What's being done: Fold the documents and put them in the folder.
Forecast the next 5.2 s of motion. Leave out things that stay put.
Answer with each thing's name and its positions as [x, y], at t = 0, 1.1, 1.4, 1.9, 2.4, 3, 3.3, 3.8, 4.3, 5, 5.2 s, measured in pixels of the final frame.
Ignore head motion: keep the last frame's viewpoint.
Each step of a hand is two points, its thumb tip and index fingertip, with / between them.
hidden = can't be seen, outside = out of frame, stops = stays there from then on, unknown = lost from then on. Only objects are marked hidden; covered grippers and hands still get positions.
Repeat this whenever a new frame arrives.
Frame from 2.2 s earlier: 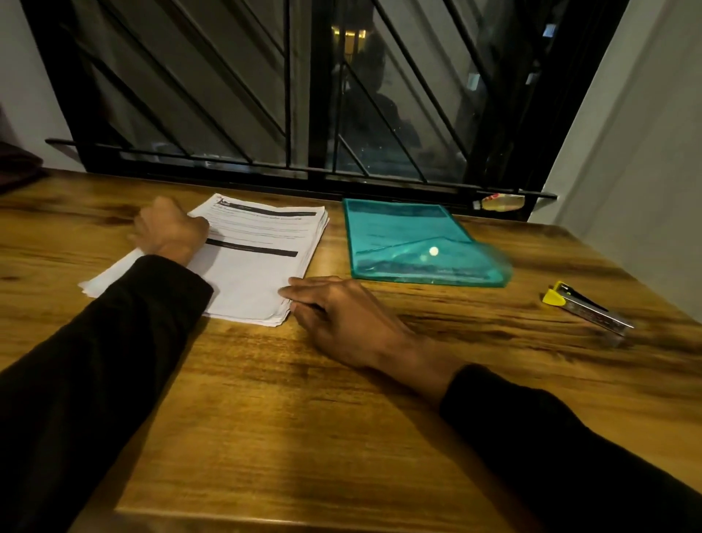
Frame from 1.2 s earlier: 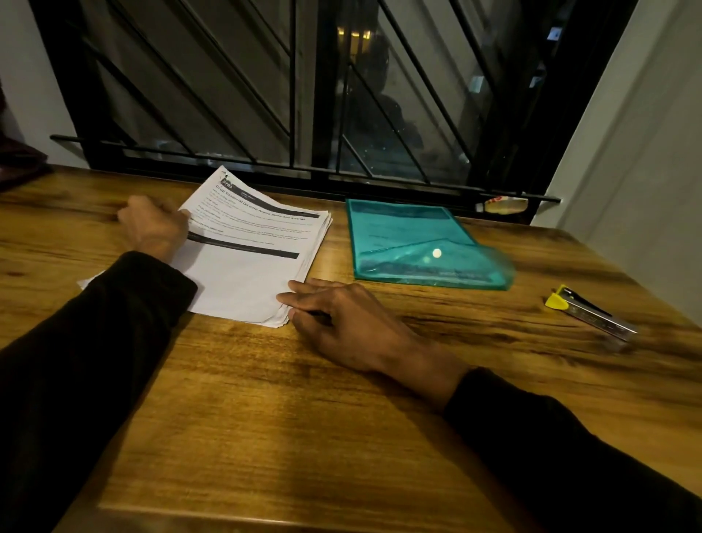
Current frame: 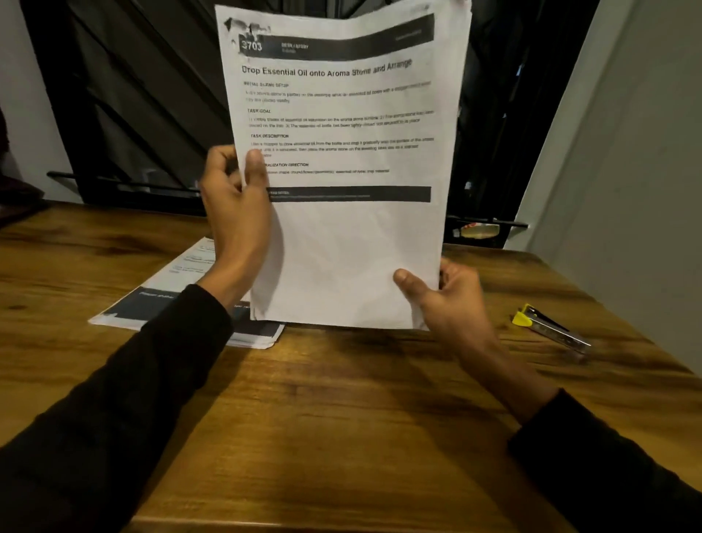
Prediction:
white printed document bundle numbered 3703: [346, 181] [427, 218] [429, 242] [408, 304] [421, 370] [425, 363] [420, 370] [422, 378] [423, 386] [422, 384] [416, 385]
left hand: [254, 152]/[252, 159] [345, 181]/[354, 181] [358, 239]/[365, 227] [361, 243]/[375, 244] [412, 300]/[411, 282] [458, 444]/[466, 418] [430, 452]/[457, 440] [361, 406]/[383, 370] [327, 421]/[363, 403] [390, 383]/[393, 323] [381, 397]/[393, 327]
right hand: [398, 271]/[402, 254] [477, 258]/[476, 266] [457, 312]/[464, 306] [529, 324]/[527, 335] [431, 323]/[427, 262] [429, 325]/[399, 306] [430, 401]/[393, 344] [443, 418]/[400, 351] [442, 435]/[397, 377] [472, 459]/[432, 386] [523, 457]/[482, 386]

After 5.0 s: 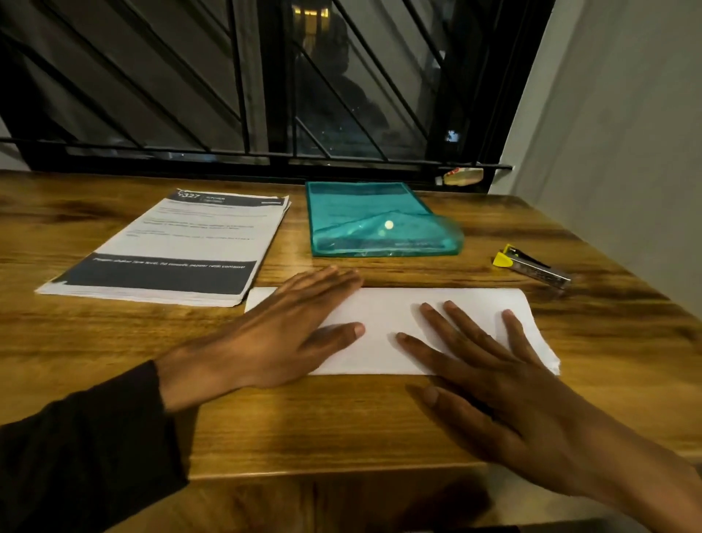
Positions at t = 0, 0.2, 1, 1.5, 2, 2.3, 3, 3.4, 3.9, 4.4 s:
white printed document bundle numbered 3703: [395, 327] [389, 328] [397, 328] [493, 292] [487, 287] [495, 297] [488, 316] [466, 301] [459, 299] [455, 291]
teal plastic snap folder: [373, 219] [373, 219] [373, 219] [331, 191] [370, 220] [371, 222] [374, 214] [387, 213] stops
left hand: [362, 329]/[367, 270] [351, 343]/[365, 273] [289, 314]/[337, 238] [350, 216]/[365, 214] [363, 230]/[358, 215] [362, 242]/[356, 213] [349, 204]/[342, 219] [370, 217]/[357, 229] [372, 218]/[359, 232] [373, 213]/[363, 226]
right hand: [444, 395]/[404, 328] [496, 389]/[457, 325] [427, 331]/[418, 308] [528, 305]/[492, 273] [494, 294]/[483, 282] [501, 304]/[489, 286] [504, 332]/[487, 311] [461, 290]/[465, 295] [464, 317]/[452, 246] [486, 273]/[438, 226]

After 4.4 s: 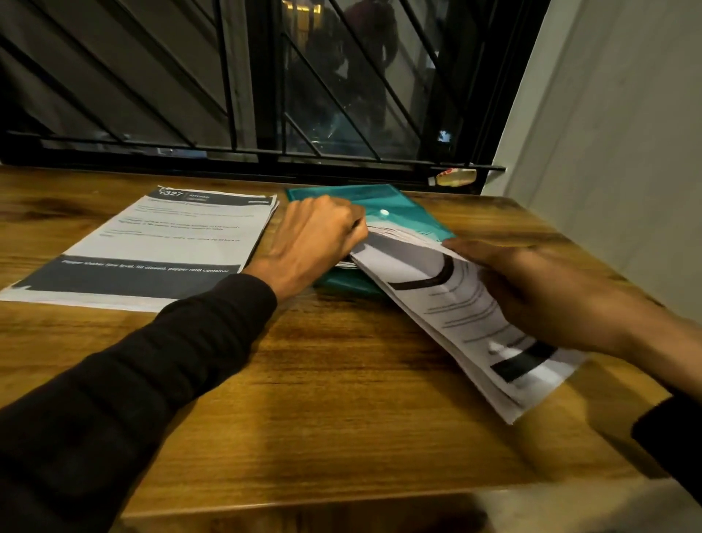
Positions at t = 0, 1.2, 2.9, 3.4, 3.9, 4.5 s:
white printed document bundle numbered 3703: [450, 299] [429, 290] hidden hidden [403, 275] [385, 259]
teal plastic snap folder: [378, 214] [378, 213] [369, 221] [369, 220] [367, 220] [363, 219]
right hand: [483, 281]/[433, 231] [402, 278]/[406, 225] unknown

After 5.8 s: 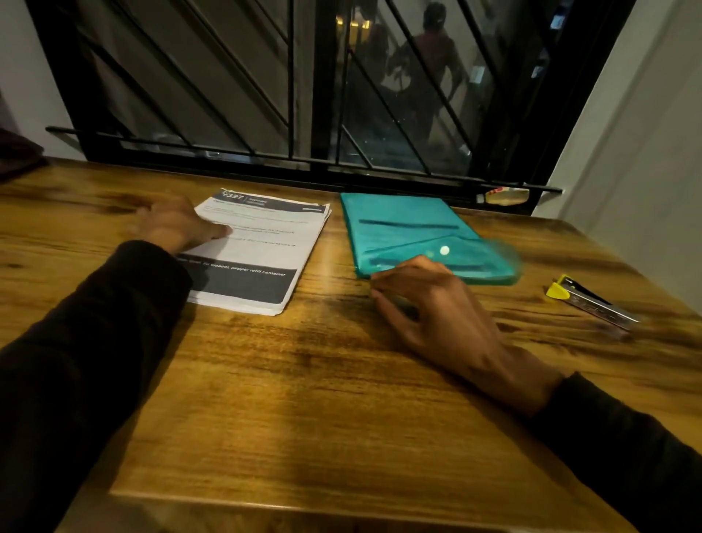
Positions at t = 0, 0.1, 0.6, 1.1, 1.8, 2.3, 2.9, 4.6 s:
printed document bundle numbered 1327 with wide dark bands: [247, 244] [255, 246] [266, 250] [265, 168] [437, 137] [419, 219] [474, 398] [481, 385]
left hand: [231, 233]/[187, 222] [231, 231]/[190, 224] [213, 227]/[191, 221] [181, 151]/[179, 140] [336, 127]/[344, 127] [346, 182]/[352, 171] [447, 315]/[438, 305] [429, 438]/[443, 355]
right hand: [376, 293]/[374, 290] [374, 296]/[371, 293] [377, 296]/[371, 291] [389, 252]/[390, 234] [502, 178]/[506, 156] [431, 338]/[421, 343] [480, 330]/[475, 259] [470, 325]/[468, 302]

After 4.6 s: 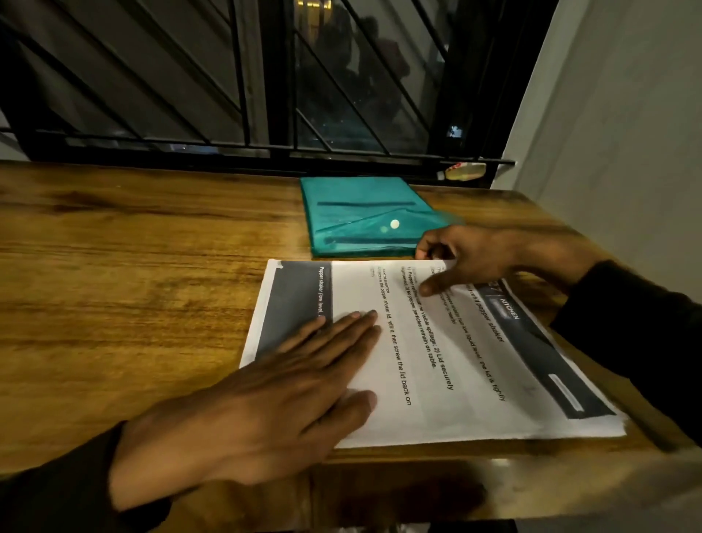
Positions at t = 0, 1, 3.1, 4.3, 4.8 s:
printed document bundle numbered 1327 with wide dark bands: [417, 339] [402, 320] [397, 342] [503, 297] [506, 313]
left hand: [372, 391]/[385, 317] [378, 379]/[384, 303] [273, 334]/[295, 288] [379, 243]/[374, 205] [374, 219]/[362, 220]
right hand: [420, 291]/[420, 271] [404, 262]/[407, 251] [427, 347]/[400, 296] [501, 300]/[497, 288] [520, 323]/[506, 295]

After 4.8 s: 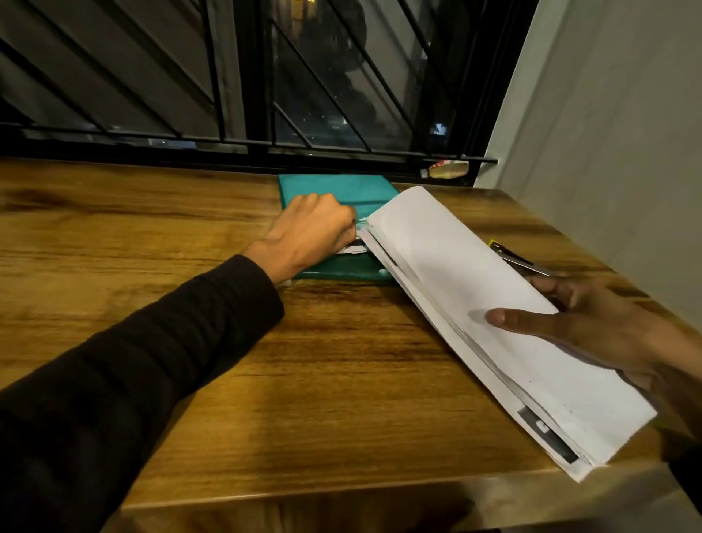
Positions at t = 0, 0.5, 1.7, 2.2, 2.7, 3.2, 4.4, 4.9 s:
printed document bundle numbered 1327 with wide dark bands: [488, 319] [469, 327] [422, 291] [421, 289] [416, 300] [413, 301] [387, 277] [358, 250]
teal plastic snap folder: [358, 211] [367, 205] [370, 200] [366, 199] [369, 208] [369, 209] [370, 218] [356, 218]
left hand: [352, 219]/[341, 220] [343, 195]/[331, 212] [363, 199]/[350, 213] [363, 200]/[352, 208] [364, 202]/[353, 206] [365, 209]/[350, 217] [359, 220]/[347, 229] [346, 225]/[334, 236]
right hand: [502, 330]/[488, 299] [477, 318]/[476, 319] [455, 248]/[437, 253] [455, 273]/[457, 232] [363, 263]/[365, 228] [341, 254]/[356, 227] [464, 369]/[423, 336] [380, 267]/[362, 254]

